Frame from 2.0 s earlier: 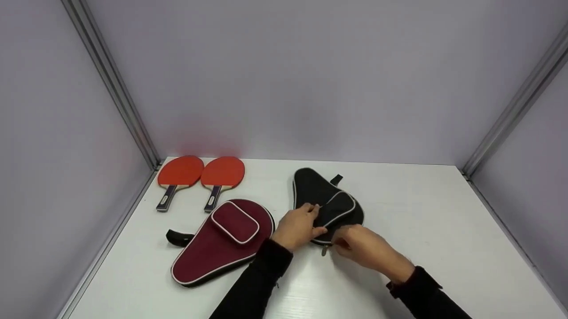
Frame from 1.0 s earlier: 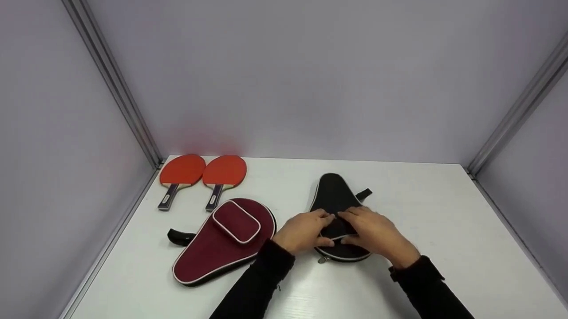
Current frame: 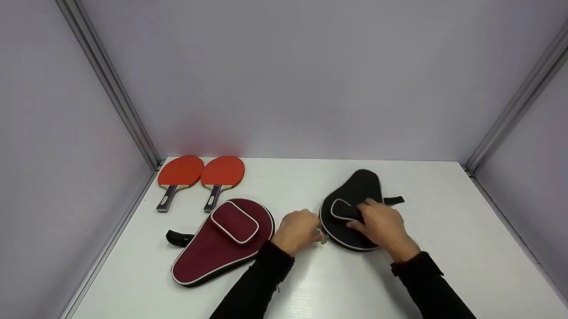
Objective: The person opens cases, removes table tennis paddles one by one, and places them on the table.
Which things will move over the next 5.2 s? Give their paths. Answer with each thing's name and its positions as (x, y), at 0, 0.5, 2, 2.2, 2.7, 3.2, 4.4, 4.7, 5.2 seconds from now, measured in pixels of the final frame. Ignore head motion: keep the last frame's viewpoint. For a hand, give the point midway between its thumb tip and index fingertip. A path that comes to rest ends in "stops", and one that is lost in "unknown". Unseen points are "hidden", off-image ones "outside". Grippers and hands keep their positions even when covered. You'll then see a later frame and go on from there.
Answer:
black paddle case: (354, 212) (354, 212) (351, 215) (348, 216) (341, 218) (334, 222) (341, 239) (343, 241) (348, 238)
left hand: (318, 236) (321, 238) (308, 221) (305, 219) (300, 213) (295, 211) (288, 208) stops
right hand: (354, 216) (355, 216) (352, 219) (350, 220) (344, 225) (342, 230) (356, 239) (360, 240) (367, 232)

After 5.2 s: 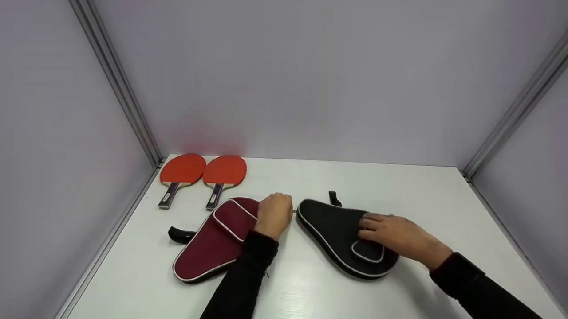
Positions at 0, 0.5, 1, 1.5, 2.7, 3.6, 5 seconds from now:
black paddle case: (349, 239) (356, 229) (356, 228) (356, 227) (355, 231) (355, 229) (349, 209)
left hand: (290, 208) (294, 213) (294, 214) (295, 213) (306, 216) (331, 236) (309, 194)
right hand: (368, 233) (376, 211) (367, 209) (368, 213) (365, 218) (365, 214) (345, 230)

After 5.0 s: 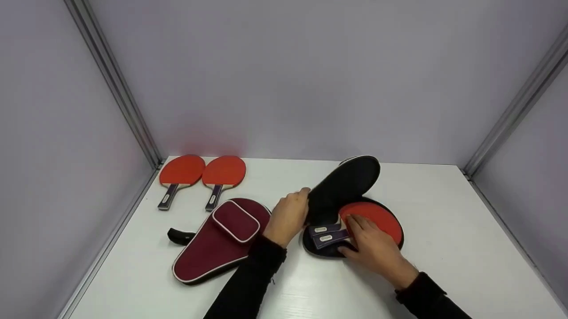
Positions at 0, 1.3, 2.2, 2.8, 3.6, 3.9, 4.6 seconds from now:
black paddle case: (348, 209) (338, 223) stops
red table tennis paddle: (362, 226) (362, 226) (362, 226) (372, 215) (380, 197) (389, 183) (422, 170)
left hand: (308, 194) (299, 194) (309, 217) stops
right hand: (344, 230) (369, 231) (383, 230) (372, 235) (398, 216) (407, 205) (433, 190)

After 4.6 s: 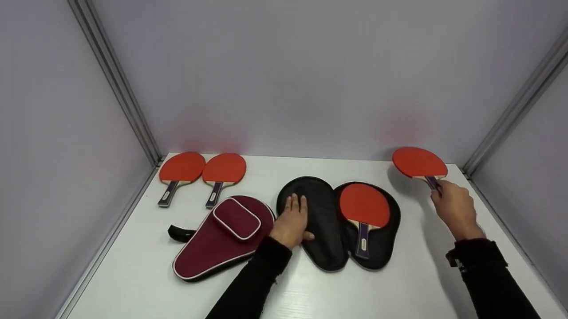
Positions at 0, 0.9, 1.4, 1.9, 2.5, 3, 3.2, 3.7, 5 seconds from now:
red table tennis paddle: (423, 168) (441, 179) stops
red table tennis paddle: (364, 214) (364, 214) (364, 214) (364, 214) (364, 214) (364, 214) (364, 214) (360, 210) (382, 183)
right hand: (433, 188) (451, 195) (452, 203) (443, 197) (407, 193) (372, 215) (361, 227) (357, 234) (406, 197)

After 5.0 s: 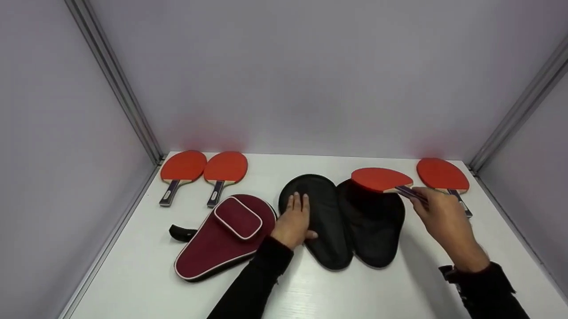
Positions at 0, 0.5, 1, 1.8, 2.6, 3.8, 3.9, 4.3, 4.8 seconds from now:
red table tennis paddle: (387, 183) (393, 172) (396, 172) (394, 179) (400, 179) stops
left hand: (312, 213) (312, 213) (311, 214) (312, 213) (310, 215) (288, 194) (286, 194) (288, 194) (289, 184)
right hand: (411, 195) (413, 182) (411, 182) (409, 196) (411, 201) (389, 230) (390, 232) (391, 233) (385, 233)

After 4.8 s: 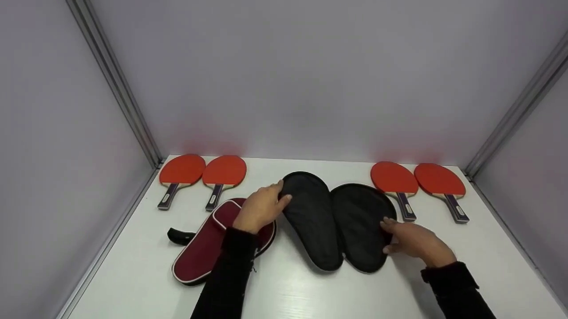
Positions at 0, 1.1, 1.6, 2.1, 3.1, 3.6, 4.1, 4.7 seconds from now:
black paddle case: (338, 222) (338, 224) (338, 221) (339, 218) (340, 221) (340, 221) (343, 214) (345, 194)
left hand: (287, 187) (320, 183) (333, 198) (338, 213) (335, 228) (334, 229) (329, 222) (325, 218)
right hand: (383, 237) (360, 238) (357, 235) (357, 234) (359, 240) (341, 248) (345, 236) (344, 218)

